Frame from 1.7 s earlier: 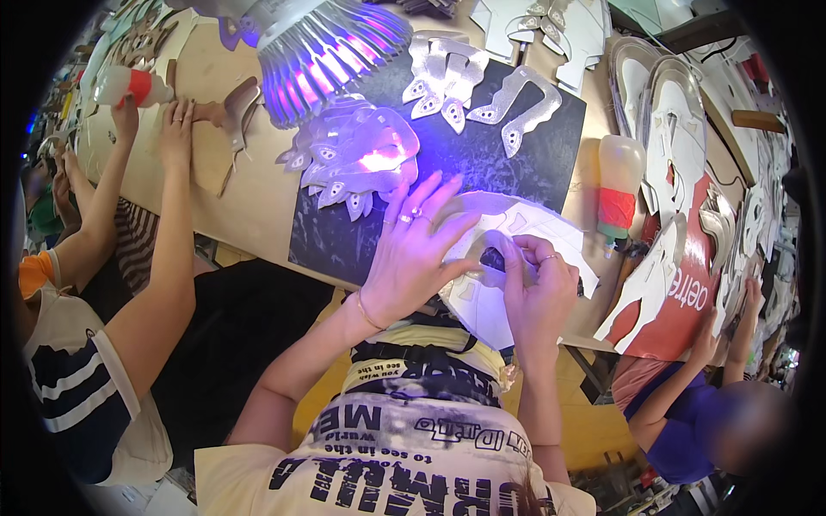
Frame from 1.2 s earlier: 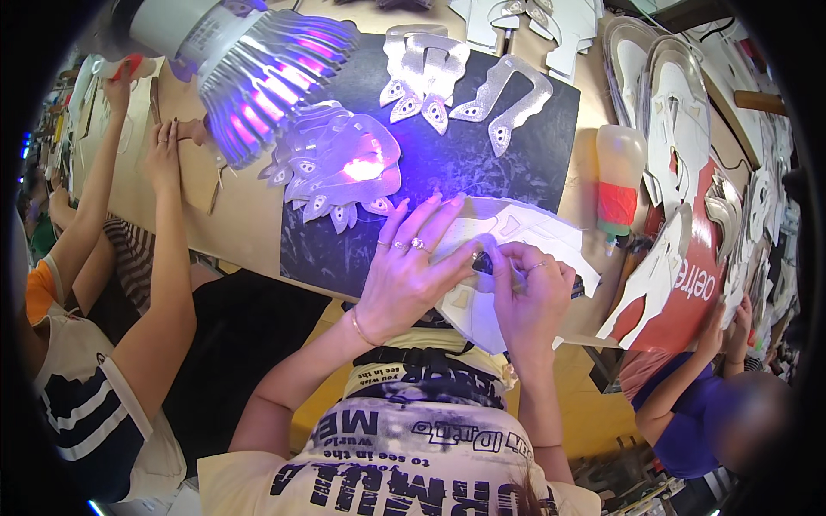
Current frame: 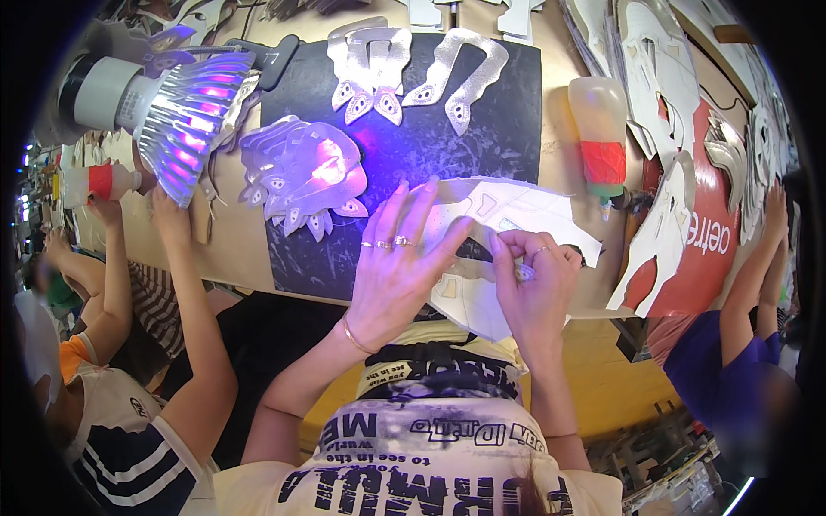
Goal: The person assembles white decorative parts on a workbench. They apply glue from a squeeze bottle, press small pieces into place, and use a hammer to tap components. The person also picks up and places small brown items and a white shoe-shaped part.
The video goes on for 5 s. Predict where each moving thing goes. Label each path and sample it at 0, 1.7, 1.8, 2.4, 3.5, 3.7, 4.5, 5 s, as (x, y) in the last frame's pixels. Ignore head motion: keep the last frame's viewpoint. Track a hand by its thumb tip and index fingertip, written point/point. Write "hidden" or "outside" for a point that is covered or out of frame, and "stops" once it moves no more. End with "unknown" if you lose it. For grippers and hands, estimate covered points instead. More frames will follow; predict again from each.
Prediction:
white shoe upper with silver toe trim: (501, 226) (495, 233) (495, 232) (497, 222) (495, 238) (493, 235) (463, 214) (461, 213)
silver U-shaped eyelet piece: (472, 230) (466, 231) (466, 230) (469, 227) (452, 238) (449, 243) (430, 231) (443, 226)
left hand: (441, 258)/(463, 220) (429, 256)/(462, 223) (429, 259)/(461, 225) (425, 257)/(468, 217) (433, 249)/(458, 212) (432, 214)/(429, 174) (424, 256)/(449, 212) (426, 258)/(465, 219)
right hand: (497, 244)/(502, 243) (482, 253)/(488, 249) (494, 244)/(501, 242) (494, 241)/(501, 241) (479, 269)/(483, 250) (477, 268)/(479, 244) (477, 246)/(474, 219) (492, 232)/(501, 212)

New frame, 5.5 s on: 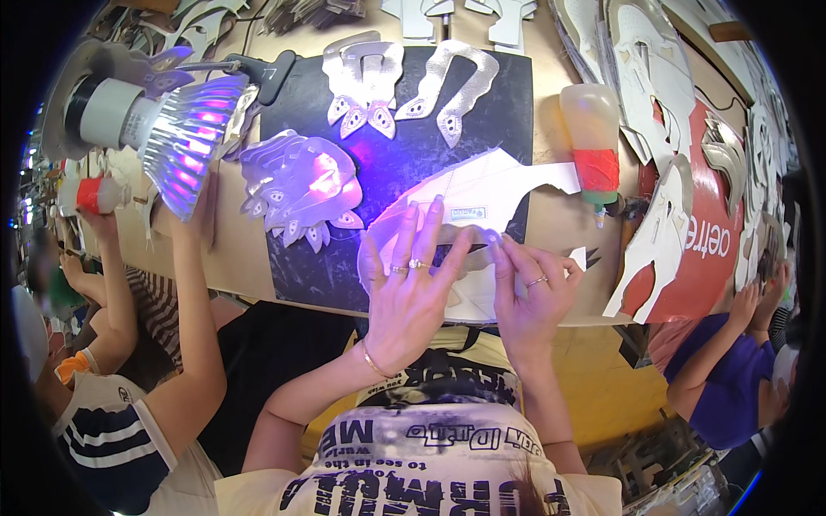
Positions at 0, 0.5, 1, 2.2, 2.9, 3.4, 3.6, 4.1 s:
silver U-shaped eyelet piece: (447, 235) (465, 234) (464, 235) (487, 233) (457, 241) (439, 244) (419, 250) (422, 249)
left hand: (421, 272)/(466, 230) (439, 280)/(480, 231) (443, 279)/(478, 230) (472, 271)/(474, 225) (472, 263)/(477, 217) (448, 270)/(453, 229) (409, 272)/(404, 234) (417, 270)/(394, 225)
right hand: (495, 252)/(505, 238) (496, 243)/(511, 226) (494, 244)/(499, 226) (496, 243)/(500, 218) (496, 252)/(504, 217) (485, 264)/(493, 225) (473, 260)/(479, 215) (468, 245)/(481, 217)

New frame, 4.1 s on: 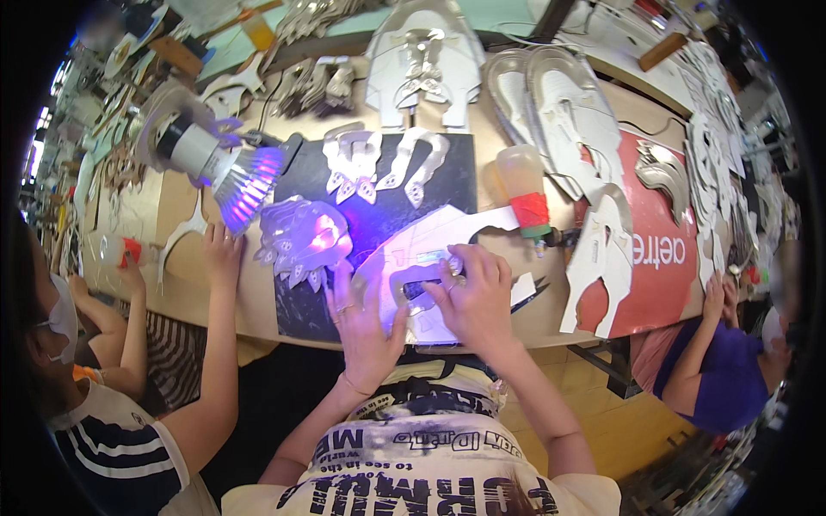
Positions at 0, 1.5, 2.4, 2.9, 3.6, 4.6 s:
white shoe upper with silver toe trim: (421, 262) (421, 255) (427, 258) (434, 257) (437, 254) (412, 89)
silver U-shaped eyelet piece: (398, 283) (407, 245) (407, 245) (407, 245) (407, 245) (410, 62)
wooden-handled hammer: (565, 240) (498, 264) (447, 260) (443, 279) (516, 251) (571, 288)
left hand: (397, 310)/(377, 273) outside (396, 290)/(385, 267) (395, 290)/(392, 269) (398, 286)/(367, 259) (363, 82)/(341, 57)
right hand: (436, 285)/(444, 263) (485, 283)/(481, 248) (452, 280)/(440, 241) (470, 295)/(455, 265) (508, 268)/(522, 239) (551, 294)/(565, 281)

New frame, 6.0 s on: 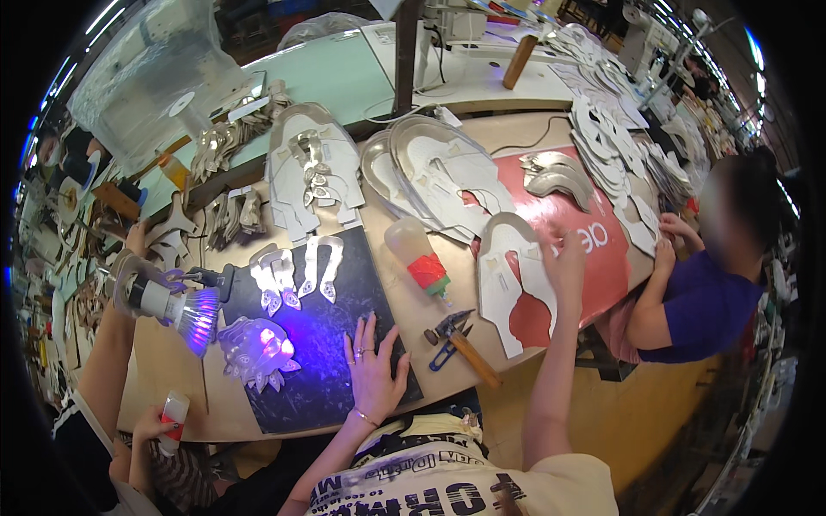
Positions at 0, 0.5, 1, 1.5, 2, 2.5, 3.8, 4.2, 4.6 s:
white shoe upper with silver toe trim: (449, 170) (449, 170) (449, 170) (445, 169) (468, 157) (362, 355) (361, 341) (355, 341) (342, 352)
glue squeeze bottle with red band: (417, 255) (417, 255) (417, 255) (417, 255) (417, 255) (417, 255) (448, 275) (431, 287) (406, 318)
left hand: (406, 357)/(395, 329) (404, 356)/(395, 328) (406, 356)/(395, 327) (411, 354)/(398, 327) (407, 357)/(396, 333) (336, 360)/(303, 326) (377, 381)/(370, 373) (370, 375)/(365, 370) (301, 391)/(301, 387)
right hand: (541, 237)/(554, 225) (544, 244)/(550, 241) (447, 202)/(462, 181) (432, 221)/(458, 175) (465, 183)/(485, 152) (394, 364)/(407, 300) (438, 276)/(455, 246) (443, 278)/(422, 272) (443, 295)/(393, 301)

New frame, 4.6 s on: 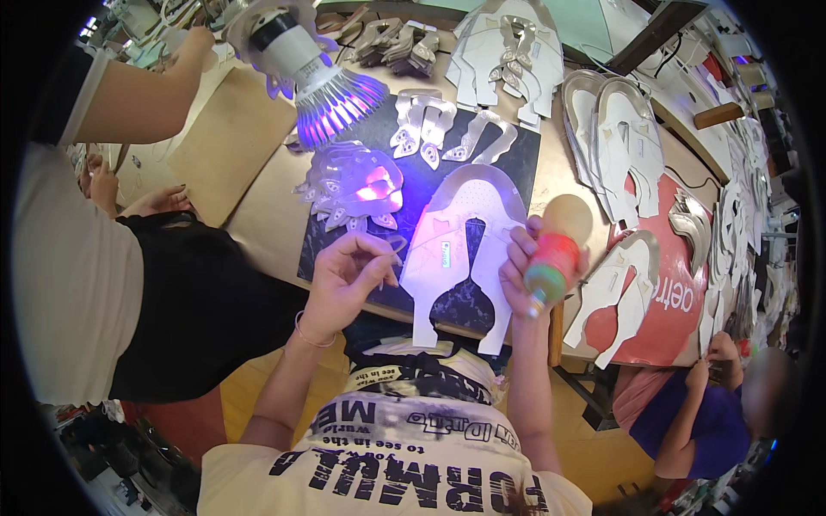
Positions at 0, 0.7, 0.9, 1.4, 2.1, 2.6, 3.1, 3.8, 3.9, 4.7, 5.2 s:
glue squeeze bottle with red band: (558, 249) (593, 243) (552, 209) (542, 202) (514, 214) (524, 253) (546, 249) (515, 203) (512, 203) (514, 234) (514, 255)
left hand: (393, 253)/(395, 249) (437, 226)/(428, 196) (428, 249)/(414, 219) (435, 252)/(421, 221) stops
right hand: (589, 252)/(545, 223) (574, 251)/(594, 215) (510, 207)/(544, 187) (511, 193)/(536, 183) (475, 220)/(504, 198) (480, 270)/(522, 232) (533, 241)/(555, 222) (477, 196)/(503, 182) (473, 198)/(500, 182) (474, 242)/(494, 216) (472, 266)/(503, 232)

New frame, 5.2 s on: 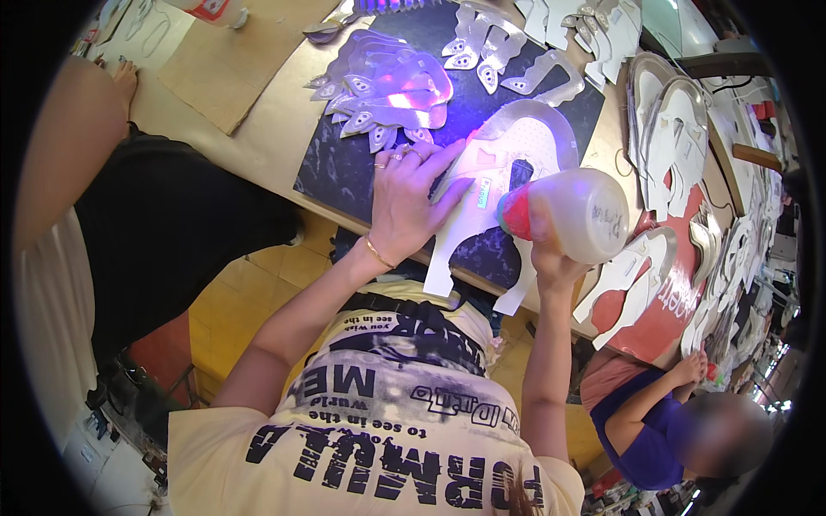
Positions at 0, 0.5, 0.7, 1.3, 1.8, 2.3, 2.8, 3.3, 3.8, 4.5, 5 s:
glue squeeze bottle with red band: (565, 214) (593, 236) (634, 220) (603, 156) (632, 183) (630, 206) (627, 192) (601, 152) (579, 140) (604, 143) (631, 165)
left hand: (464, 183)/(460, 143) (465, 183)/(460, 143) (465, 183)/(459, 144) (463, 184)/(457, 144) (476, 187)/(486, 156) (506, 198)/(517, 165) (432, 226)/(396, 183) (348, 219)/(335, 186) (439, 213)/(418, 179) (452, 195)/(429, 149) (453, 192)/(430, 147)
right hand: (513, 213)/(554, 185) (589, 227)/(605, 208) (630, 203)/(650, 197) (570, 134)/(592, 132) (661, 178)/(631, 158) (661, 206)/(638, 185) (644, 183)/(632, 172) (551, 137)/(585, 126) (556, 129)/(576, 119) (562, 128)/(596, 117) (596, 142)/(620, 134)

